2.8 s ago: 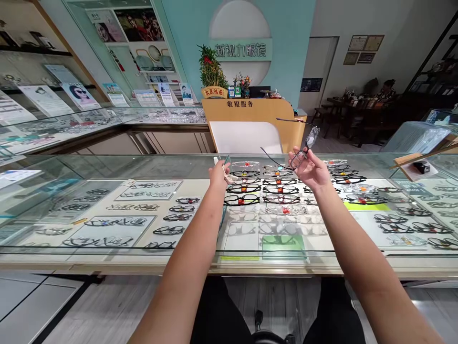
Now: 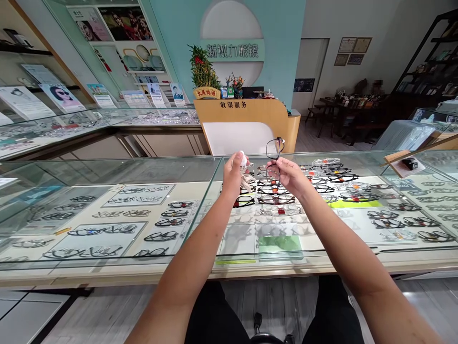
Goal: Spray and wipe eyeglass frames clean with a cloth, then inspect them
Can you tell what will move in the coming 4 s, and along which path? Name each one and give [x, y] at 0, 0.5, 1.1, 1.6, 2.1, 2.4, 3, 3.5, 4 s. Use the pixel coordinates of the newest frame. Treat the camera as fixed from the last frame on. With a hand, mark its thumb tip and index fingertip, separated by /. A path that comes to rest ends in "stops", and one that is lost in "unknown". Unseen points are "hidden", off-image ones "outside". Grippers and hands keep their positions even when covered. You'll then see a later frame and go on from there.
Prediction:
black-framed eyeglasses: [273, 161] [278, 158] [282, 156] [279, 157] [280, 157] [278, 158] [274, 161] stops
small white spray bottle: [242, 160] [246, 160] [210, 161] [214, 167] [214, 172] stops
beige cleaning cloth: [245, 182] [239, 165] [208, 168] [211, 172] [198, 153] [247, 168] [262, 182] [271, 187] [273, 188]
left hand: [241, 149]/[247, 162] [254, 157]/[250, 163] [217, 164]/[212, 164] [219, 172]/[215, 170] [205, 155]/[188, 145] [245, 158]/[241, 152] [265, 161]/[260, 163] [278, 176]/[273, 171] [283, 179]/[276, 173]
right hand: [276, 162]/[277, 165] [280, 159]/[278, 161] [286, 155]/[282, 157] [282, 156]/[280, 158] [283, 156]/[280, 158] [282, 158]/[279, 161] [277, 161]/[278, 166] stops

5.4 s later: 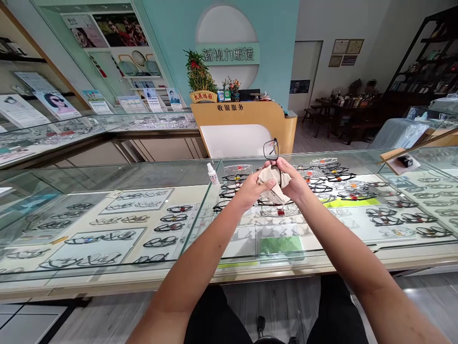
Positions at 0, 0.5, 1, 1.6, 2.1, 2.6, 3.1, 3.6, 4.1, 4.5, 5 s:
black-framed eyeglasses: [271, 159] [270, 160] [272, 158] [270, 160] [265, 163] [266, 165] [260, 166] [264, 165] [260, 167] [264, 165] [257, 164]
beige cleaning cloth: [274, 183] [273, 187] [275, 182] [272, 185] [259, 176] [260, 175] [258, 180] [259, 174] stops
left hand: [280, 183]/[276, 176] [271, 168]/[272, 176] [283, 184]/[276, 173] [272, 169]/[270, 180] [259, 159]/[259, 169] [269, 173]/[264, 166] [261, 161]/[256, 170] [267, 173]/[261, 165] [257, 158]/[254, 168] [266, 171]/[259, 162] [246, 155]/[250, 166]
right hand: [277, 161]/[276, 165] [273, 164]/[274, 168] [277, 162]/[278, 166] [275, 163]/[276, 168] [271, 173]/[274, 177] [272, 171]/[274, 176] [264, 182]/[265, 183] [269, 173]/[269, 178] unknown

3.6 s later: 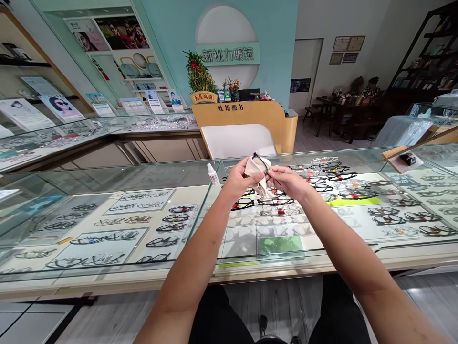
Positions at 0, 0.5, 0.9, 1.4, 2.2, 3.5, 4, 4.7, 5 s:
black-framed eyeglasses: [263, 165] [259, 167] [263, 165] [256, 164] [269, 165] [251, 98] [242, 81] [250, 92] [257, 91]
beige cleaning cloth: [258, 174] [258, 178] [257, 173] [257, 176] [246, 173] [209, 123] [192, 112] [209, 116] [210, 116]
left hand: [266, 173]/[260, 165] [255, 158]/[253, 169] [265, 171]/[259, 162] [244, 155]/[249, 166] [267, 174]/[253, 147] [245, 117]/[202, 81] [235, 98]/[189, 64] [250, 111]/[211, 83] [246, 109]/[218, 83]

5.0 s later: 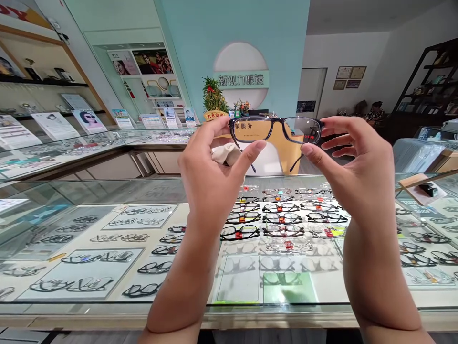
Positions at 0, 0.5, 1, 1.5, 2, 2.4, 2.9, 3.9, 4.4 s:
beige cleaning cloth: [225, 153] [228, 154] [231, 157] [232, 155] [236, 157] [231, 152] [233, 151] [232, 153] [238, 156]
left hand: [264, 148]/[237, 120] [268, 149]/[244, 127] [271, 151]/[246, 129] [269, 150]/[247, 127] [273, 152]/[248, 127] [265, 143]/[243, 118] [260, 142]/[235, 114] [264, 147]/[232, 125] [269, 149]/[237, 122]
right hand: [303, 145]/[314, 122] [305, 147]/[308, 127] [296, 154]/[296, 143] [296, 154]/[299, 141] [296, 155]/[297, 143] [301, 141]/[316, 111] [294, 146]/[313, 100] [308, 129]/[300, 131] [306, 129]/[295, 141]

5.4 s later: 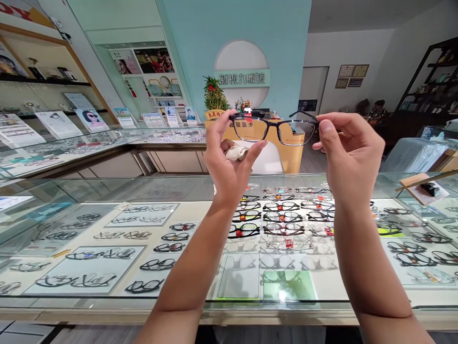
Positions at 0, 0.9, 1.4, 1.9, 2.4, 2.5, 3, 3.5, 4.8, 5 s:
black-framed eyeglasses: [273, 129] [279, 134] [277, 136] [284, 133] [277, 136] [277, 131] [240, 176] [240, 188] [243, 196] [243, 196]
beige cleaning cloth: [237, 151] [243, 159] [243, 159] [252, 180] [256, 186] [256, 183] [186, 190] [188, 191] stops
clear-framed eyeglasses with red tag: [245, 187] [245, 187] [245, 187] [245, 187] [245, 187] [245, 187] [245, 187] hidden [239, 181] [245, 174]
left hand: [267, 147]/[232, 113] [274, 145]/[237, 121] [276, 145]/[233, 122] [260, 123]/[269, 143] [274, 133]/[277, 160] [269, 135]/[269, 159] [194, 177]/[192, 186] [193, 184]/[192, 190] stops
right hand: [326, 123]/[313, 121] [321, 119]/[311, 133] [310, 127]/[304, 135] [283, 153]/[280, 142] [284, 156]/[276, 155] [285, 154]/[278, 152] [247, 182]/[248, 181] [247, 191]/[249, 192] [247, 182]/[247, 180] [249, 173]/[250, 174]

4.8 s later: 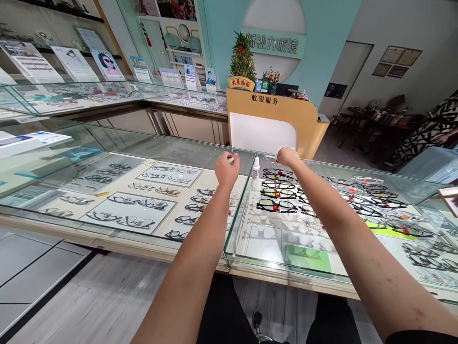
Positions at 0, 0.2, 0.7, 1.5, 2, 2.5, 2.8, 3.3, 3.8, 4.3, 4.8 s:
beige cleaning cloth: [231, 160] [229, 160] [285, 166] [299, 188] [297, 188] [301, 192] stops
clear-framed eyeglasses with red tag: [273, 159] [285, 152] [330, 174] [314, 177] [314, 177] [316, 174] [317, 171] [320, 173] [321, 174] [323, 176] [327, 179]
left hand: [236, 154]/[234, 161] [235, 154]/[232, 160] [299, 162]/[289, 172] [322, 183]/[307, 183] [318, 179]/[306, 176] [323, 177]/[306, 174] [321, 176]/[305, 173] [323, 178]/[306, 175] [322, 178]/[308, 175] [326, 182]/[311, 178] [323, 180]/[309, 178]
right hand: [279, 162]/[278, 160] [288, 153]/[286, 154] [335, 174]/[333, 172] [327, 182]/[317, 178] unknown

